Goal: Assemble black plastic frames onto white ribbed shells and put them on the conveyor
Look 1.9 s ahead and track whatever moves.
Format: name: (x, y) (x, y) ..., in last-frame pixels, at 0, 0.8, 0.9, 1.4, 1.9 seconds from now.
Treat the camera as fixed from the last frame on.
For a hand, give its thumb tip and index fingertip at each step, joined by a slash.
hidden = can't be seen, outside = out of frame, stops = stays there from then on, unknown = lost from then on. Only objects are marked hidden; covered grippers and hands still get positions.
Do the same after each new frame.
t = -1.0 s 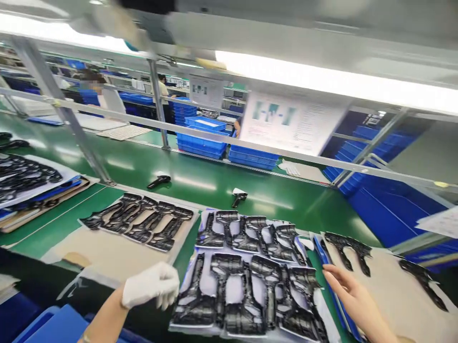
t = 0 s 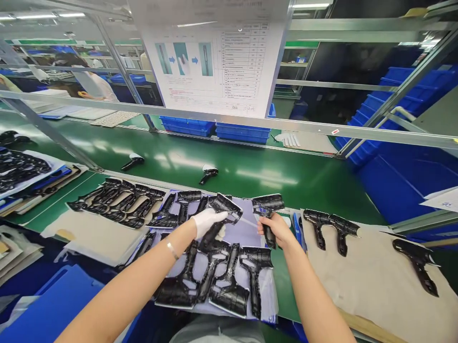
white ribbed shell half with black frame: (220, 213) (176, 278) (179, 287) (186, 285) (202, 267)
white ribbed shell half with black frame: (268, 212) (237, 297) (228, 300) (224, 292) (229, 262)
left hand: (233, 217)/(231, 221) (195, 271)/(196, 255) (197, 278)/(195, 257) (202, 274)/(199, 263) (204, 273)/(193, 218)
right hand: (257, 215)/(256, 216) (223, 280)/(224, 253) (217, 286)/(222, 254) (214, 279)/(218, 246) (207, 278)/(208, 252)

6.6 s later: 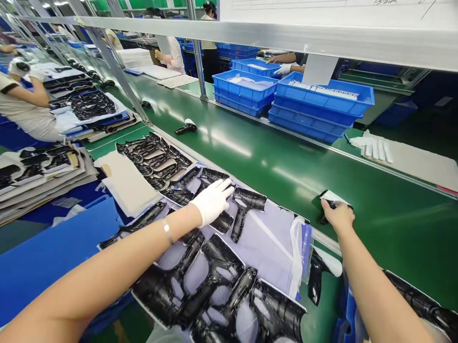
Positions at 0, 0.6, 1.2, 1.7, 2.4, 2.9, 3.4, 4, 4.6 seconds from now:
white ribbed shell half with black frame: (333, 203) (102, 77) stops
white ribbed shell half with black frame: (335, 205) (100, 79) stops
white ribbed shell half with black frame: (222, 217) (156, 179) outside hidden hidden outside hidden hidden hidden
white ribbed shell half with black frame: (245, 206) (244, 202) (222, 249) hidden hidden outside hidden (84, 302) (103, 316)
left hand: (221, 209)/(225, 212) (164, 212)/(171, 202) outside/(105, 292) unknown
right hand: (322, 202)/(328, 200) (235, 207)/(238, 210) unknown

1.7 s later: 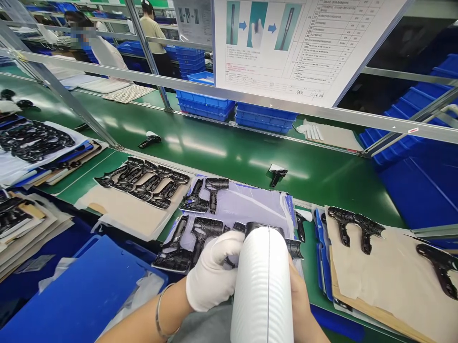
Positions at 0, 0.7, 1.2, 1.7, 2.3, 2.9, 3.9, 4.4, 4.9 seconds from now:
white ribbed shell half with black frame: (250, 284) (250, 270) (215, 270) (232, 262) (247, 247) (254, 259) (255, 289) (262, 274) (266, 279)
white ribbed shell half with black frame: (281, 284) (260, 255) (229, 272) (239, 257) (249, 234) (255, 237) (256, 264) (262, 255) (264, 255)
left hand: (255, 271)/(253, 262) (254, 313)/(263, 229) (217, 227)/(254, 246) (230, 260)/(238, 230) (233, 289)/(228, 222) (236, 307)/(230, 225) (242, 314)/(237, 248) unknown
right hand: (266, 266)/(252, 248) (256, 286)/(232, 285) (257, 291)/(216, 327) (273, 262)/(238, 323) (250, 289)/(232, 276) (244, 279)/(235, 267) (250, 288)/(246, 238) (256, 294)/(237, 261) (257, 290)/(238, 258)

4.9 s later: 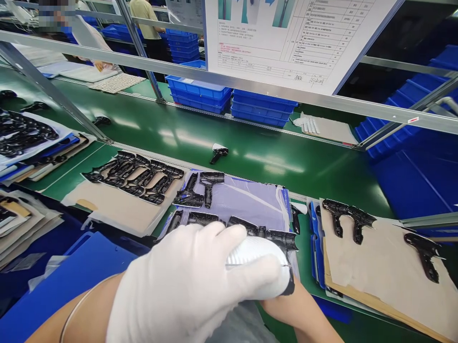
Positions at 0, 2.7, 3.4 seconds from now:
white ribbed shell half with black frame: (261, 273) (376, 230) (376, 230)
white ribbed shell half with black frame: (259, 250) (376, 228) (376, 228)
assembled black and white housing: (296, 214) (308, 214) (293, 218)
left hand: (237, 283)/(274, 267) (251, 243)/(241, 225) (196, 195)/(199, 187)
right hand: (252, 284)/(232, 253) (302, 221)/(306, 221) (212, 193)/(215, 188)

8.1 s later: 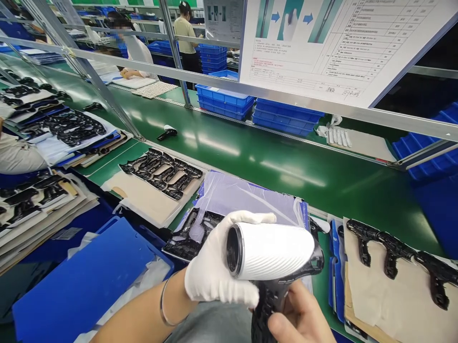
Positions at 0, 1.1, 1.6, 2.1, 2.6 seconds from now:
white ribbed shell half with black frame: (276, 255) (289, 294) (304, 314) (301, 324) (279, 291)
white ribbed shell half with black frame: (278, 238) (291, 263) (305, 282) (319, 302) (304, 283)

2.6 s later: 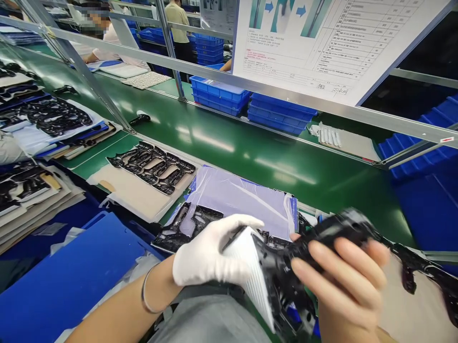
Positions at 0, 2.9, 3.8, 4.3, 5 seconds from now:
white ribbed shell half with black frame: (261, 276) (272, 162) stops
white ribbed shell half with black frame: (285, 269) (272, 163) stops
white ribbed shell half with black frame: hidden (251, 264) (254, 249) (230, 255) (237, 259)
white ribbed shell half with black frame: hidden (281, 271) (271, 242) (243, 259) (247, 257)
left hand: (255, 274)/(261, 228) (257, 252)/(252, 244) (253, 264)/(234, 206) (240, 211)/(256, 242) (241, 271)/(247, 227)
right hand: (289, 256)/(289, 243) (263, 256)/(257, 257) unknown

